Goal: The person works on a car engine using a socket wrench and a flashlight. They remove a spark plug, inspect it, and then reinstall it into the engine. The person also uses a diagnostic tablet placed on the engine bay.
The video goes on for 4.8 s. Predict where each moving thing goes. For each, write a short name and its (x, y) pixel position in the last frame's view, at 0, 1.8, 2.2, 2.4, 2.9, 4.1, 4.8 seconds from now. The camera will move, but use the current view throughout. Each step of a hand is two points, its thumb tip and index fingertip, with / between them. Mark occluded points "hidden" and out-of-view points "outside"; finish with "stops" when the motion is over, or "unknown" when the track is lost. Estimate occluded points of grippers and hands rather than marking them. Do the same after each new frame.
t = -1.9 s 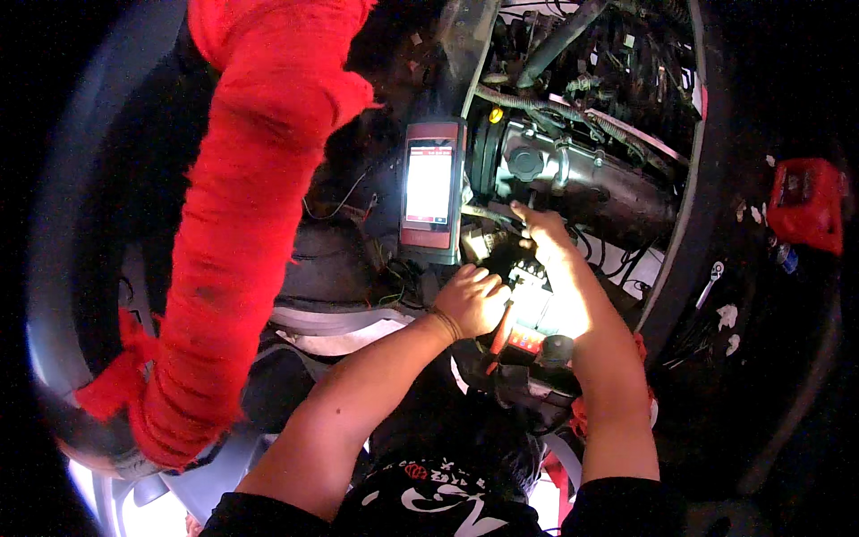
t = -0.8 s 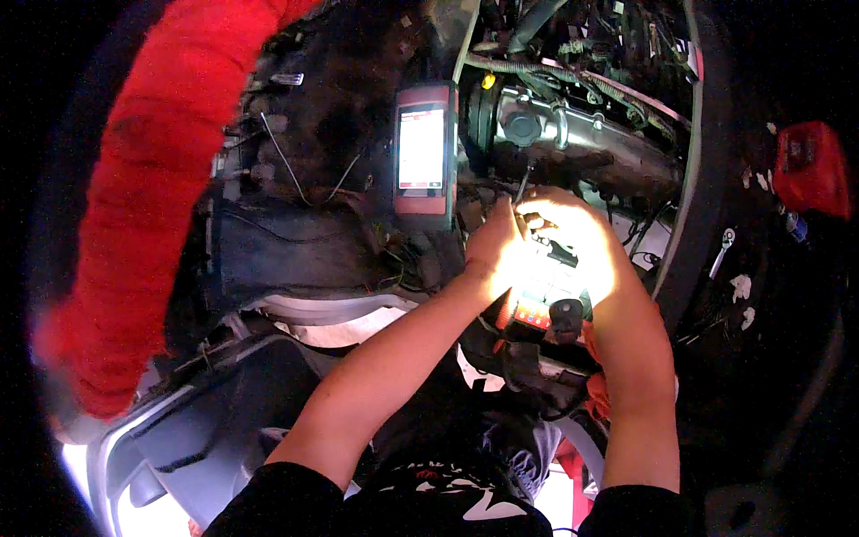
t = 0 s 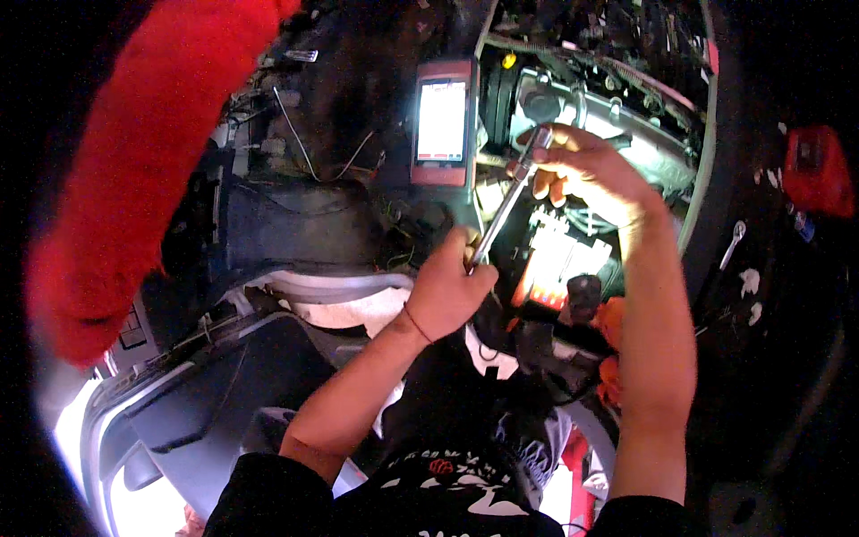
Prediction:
chrome socket wrench: (507, 204) (445, 219) stops
flexible magnetic pickup tool with black handle: (295, 132) (307, 120) (307, 97) (331, 185) outside (494, 287) (505, 266)
left hand: (486, 264)/(474, 251) (333, 144)/(329, 150) (312, 122)/(305, 127) (302, 243)/(293, 218) (495, 521)/(537, 520) (543, 215)/(539, 219) (549, 211)/(543, 218)

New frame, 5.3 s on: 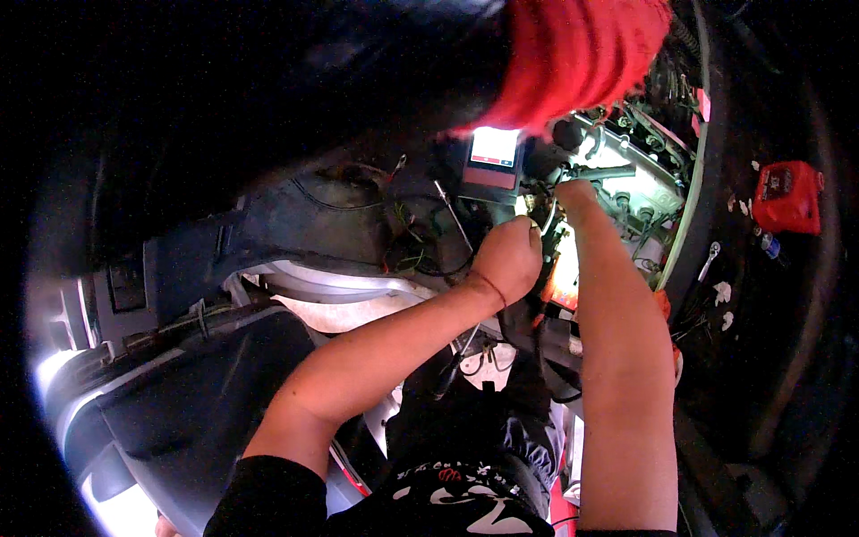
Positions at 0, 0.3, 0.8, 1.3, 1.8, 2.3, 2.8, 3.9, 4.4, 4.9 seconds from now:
flexible magnetic pickup tool with black handle: (510, 258) (521, 257) (506, 255) (511, 234) (505, 220) (486, 245) (457, 282) (490, 272) (517, 242) (487, 268)
left hand: (536, 229)/(527, 238) (551, 227)/(543, 233) (551, 212)/(550, 211) (555, 180)/(551, 172) (535, 187)/(533, 179) (519, 199)/(513, 191) (491, 232)/(489, 222) (527, 217)/(521, 211) (556, 194)/(549, 187) (525, 218)/(518, 211)
right hand: (560, 193)/(561, 198) (554, 189)/(558, 193) (533, 301)/(529, 280) (495, 379)/(490, 369) (476, 381)/(469, 376) (486, 386)/(482, 380) (517, 356)/(512, 345) (534, 359)/(530, 350) (523, 363)/(518, 354) (519, 362)/(513, 353)

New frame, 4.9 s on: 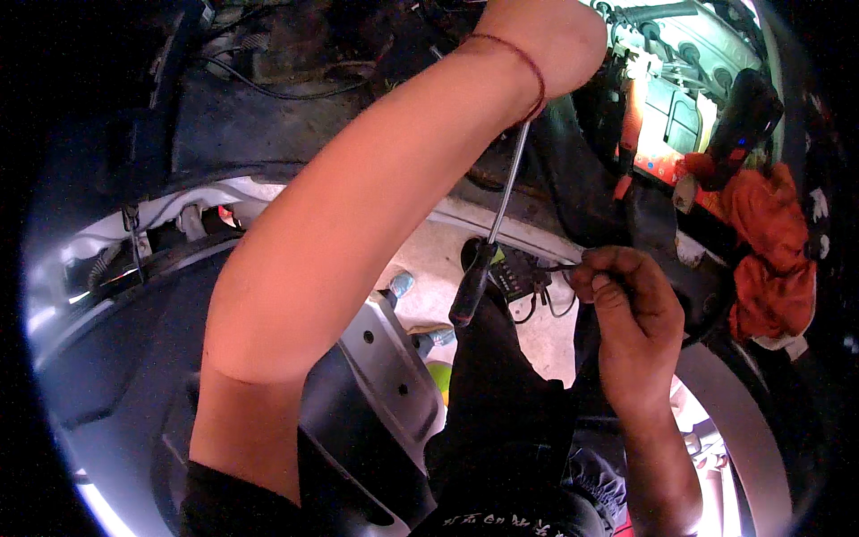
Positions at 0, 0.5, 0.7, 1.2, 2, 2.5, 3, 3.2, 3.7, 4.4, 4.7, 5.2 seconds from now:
flexible magnetic pickup tool with black handle: (525, 129) (472, 170) (484, 145) (475, 148) (459, 114) (423, 23) (358, 26) (360, 48) (370, 68) (510, 3) (482, 138) (528, 134)
left hand: (568, 35)/(556, 35) (546, 23)/(548, 49) (554, 18)/(553, 45) (546, 18)/(542, 50) (532, 0)/(535, 33) (394, 17)/(435, 37) (235, 39)/(327, 64) (266, 61)/(333, 80) (293, 77)/(349, 91) outside/(501, 17) (549, 29)/(535, 39) (568, 25)/(557, 27)
right hand: (603, 281)/(591, 262) (618, 247)/(604, 228) (625, 232)/(609, 213) (634, 215)/(623, 195) (644, 166)/(629, 143) (571, 16)/(577, 22) (560, 26)/(560, 31) (568, 19)/(564, 25) (585, 18)/(575, 18) (622, 42)/(585, 51) (596, 116)/(564, 120) (606, 196)/(587, 180)

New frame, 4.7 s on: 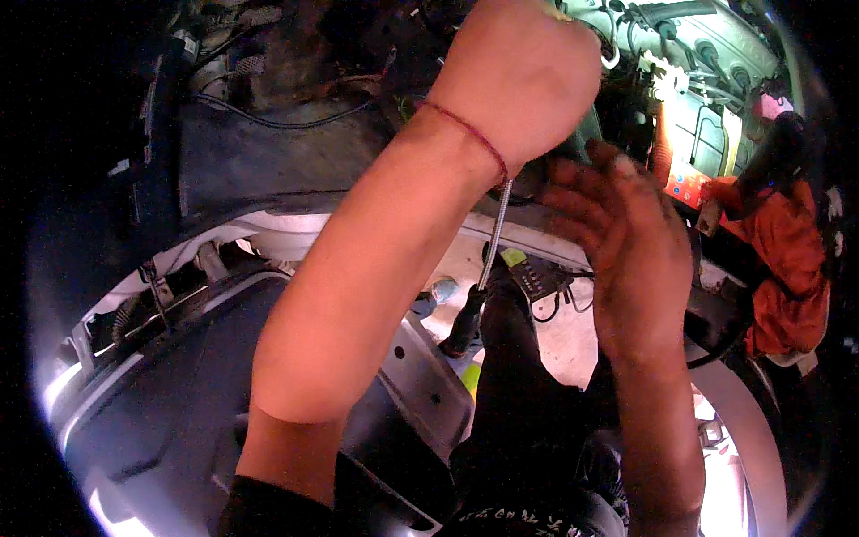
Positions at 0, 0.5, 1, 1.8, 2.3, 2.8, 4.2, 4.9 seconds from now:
flexible magnetic pickup tool with black handle: (509, 183) (553, 166) (535, 188) (531, 142) (524, 170) (518, 180) (472, 218) hidden
left hand: (576, 56)/(560, 65) (593, 45)/(579, 45) (583, 63)/(569, 68) (586, 53)/(570, 53) (592, 47)/(573, 56) (606, 58)/(588, 58) (582, 47)/(564, 52) (615, 75)/(599, 74)
right hand: (628, 157)/(591, 151) (634, 238)/(614, 214) (638, 264)/(623, 232) (635, 268)/(619, 240) (628, 271)/(616, 244) (628, 270)/(616, 245) (622, 273)/(612, 247) (619, 277)/(608, 251)

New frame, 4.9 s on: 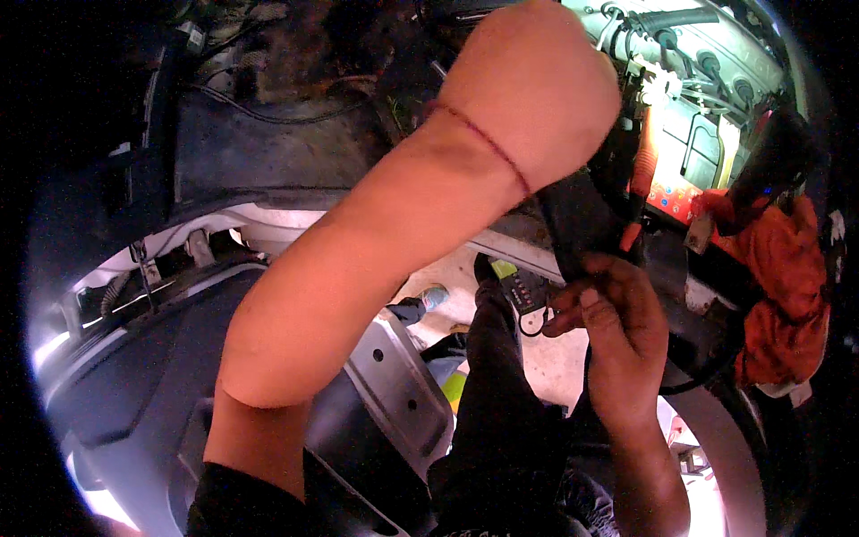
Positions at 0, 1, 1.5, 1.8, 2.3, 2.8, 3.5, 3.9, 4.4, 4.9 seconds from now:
flexible magnetic pickup tool with black handle: hidden hidden (600, 94) (605, 99) (585, 102) (550, 105) (496, 161) (408, 225) (297, 422) (367, 290)
left hand: (593, 73)/(577, 73) (588, 92)/(574, 88) (594, 19)/(592, 17) (623, 21)/(615, 17) (643, 36)/(643, 45) outside/(623, 14) outside/(630, 48) outside/(586, 28) outside/(264, 324) (270, 378)/(346, 296)
right hand: (593, 291)/(584, 263) (590, 296)/(584, 267) (598, 291)/(587, 264) (595, 294)/(584, 269) (593, 296)/(582, 267) (591, 298)/(582, 268) (601, 288)/(590, 260) (668, 188)/(650, 155) (556, 23)/(578, 27) (558, 43)/(577, 49)

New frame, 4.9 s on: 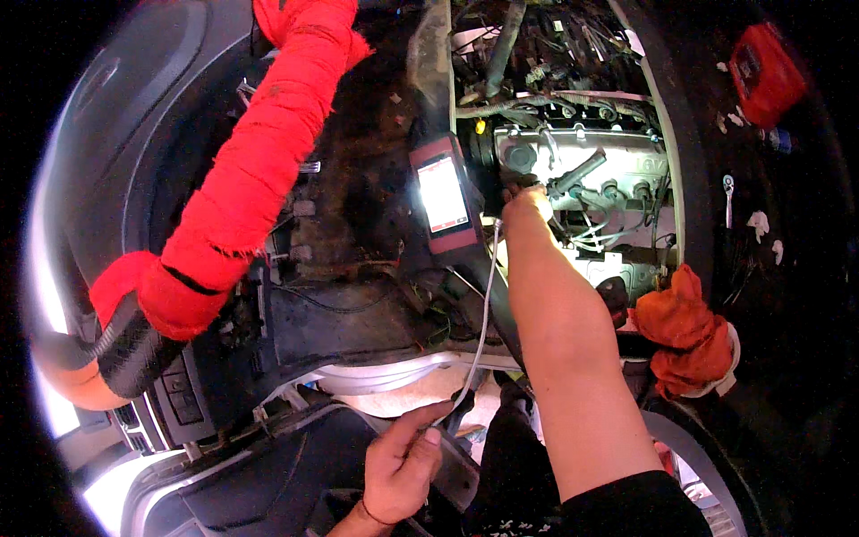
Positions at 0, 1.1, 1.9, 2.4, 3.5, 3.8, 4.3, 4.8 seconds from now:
right hand: (510, 202)/(525, 199) (530, 204)/(523, 202) unknown

